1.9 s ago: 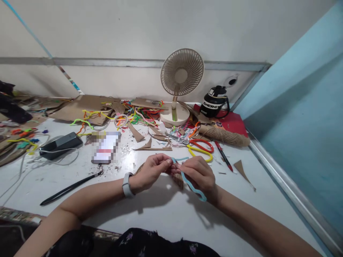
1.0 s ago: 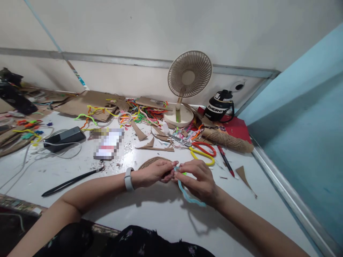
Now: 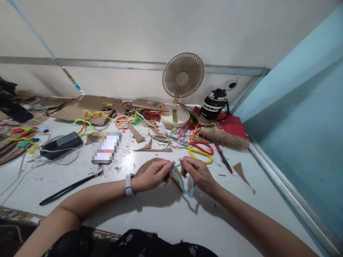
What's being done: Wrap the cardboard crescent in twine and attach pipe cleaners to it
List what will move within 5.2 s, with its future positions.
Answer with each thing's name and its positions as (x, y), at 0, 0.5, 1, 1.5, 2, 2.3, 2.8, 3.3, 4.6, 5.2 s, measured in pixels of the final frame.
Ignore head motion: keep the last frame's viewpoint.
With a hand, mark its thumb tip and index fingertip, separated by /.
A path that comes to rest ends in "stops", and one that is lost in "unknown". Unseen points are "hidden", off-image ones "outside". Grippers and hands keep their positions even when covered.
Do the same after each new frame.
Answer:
light blue pipe cleaner: (180, 180) (184, 179) (185, 178) (176, 169) (174, 167) (178, 179) (176, 175) (174, 159) (174, 170) (175, 163)
left hand: (175, 163)/(169, 177) (174, 161)/(174, 178) (176, 167)/(169, 178) (175, 165)/(168, 177) (171, 162)/(167, 174) (176, 179)/(167, 189) (176, 172)/(167, 178) (169, 152)/(168, 161) (174, 171)/(173, 173) (169, 161)/(171, 165)
right hand: (181, 160)/(185, 174) (184, 159)/(190, 173) (179, 163)/(181, 177) (174, 174)/(178, 184) (178, 173)/(177, 183) (178, 181)/(179, 184) (180, 180)/(176, 183) (178, 163)/(178, 167) (179, 177)/(179, 179) (174, 172)/(176, 173)

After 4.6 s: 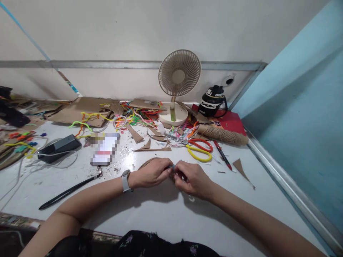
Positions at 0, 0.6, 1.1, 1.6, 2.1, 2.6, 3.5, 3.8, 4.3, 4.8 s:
light blue pipe cleaner: (173, 168) (174, 162) (171, 160) (171, 164) (173, 180) (172, 175) (175, 173) (175, 172) (177, 167) (173, 163)
left hand: (172, 170)/(172, 172) (167, 160)/(169, 164) (166, 157)/(166, 168) (169, 160)/(164, 172) (173, 177)/(158, 185) (174, 165)/(170, 181) (172, 169)/(170, 180) (175, 172)/(173, 180) (176, 169)/(175, 176) (171, 165)/(168, 174)
right hand: (177, 175)/(178, 178) (173, 170)/(175, 172) (175, 165)/(179, 175) (174, 170)/(174, 177) (176, 170)/(176, 172) (179, 166)/(179, 167) (184, 164)/(179, 165) (185, 162)/(180, 164) (186, 161)/(179, 163) (179, 170)/(177, 170)

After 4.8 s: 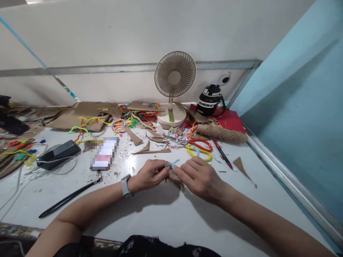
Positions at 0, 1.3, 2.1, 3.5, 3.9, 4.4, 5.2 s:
light blue pipe cleaner: (172, 165) (170, 167) (174, 175) (174, 166) (174, 168) (175, 165) (170, 163)
left hand: (170, 167)/(168, 176) (168, 157)/(165, 175) (173, 171)/(168, 183) (171, 170)/(167, 178) (172, 173)/(167, 181) (172, 168)/(167, 179) (169, 159)/(161, 168)
right hand: (177, 172)/(176, 171) (177, 176)/(171, 174) (175, 162)/(182, 176) (179, 156)/(186, 169) (177, 158)/(186, 171) (177, 157)/(183, 170) (172, 167)/(175, 174)

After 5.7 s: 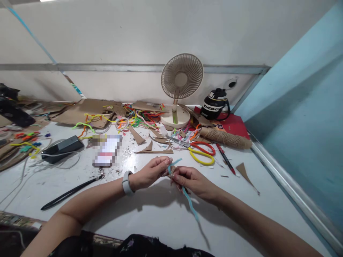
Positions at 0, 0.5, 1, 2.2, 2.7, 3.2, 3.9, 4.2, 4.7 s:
light blue pipe cleaner: (182, 187) (183, 178) (185, 183) (182, 164) (185, 161) (183, 158) (184, 149) (182, 150) (180, 154)
left hand: (170, 160)/(167, 170) (174, 173)/(165, 181) (180, 179)/(166, 184) (179, 173)/(177, 183) (179, 169)/(181, 178) (180, 168)/(180, 175) (178, 150)/(180, 157) (177, 151)/(178, 157) (181, 154)/(177, 161)
right hand: (172, 175)/(173, 182) (175, 171)/(177, 176) (175, 169)/(177, 175) (196, 203)/(192, 178) unknown

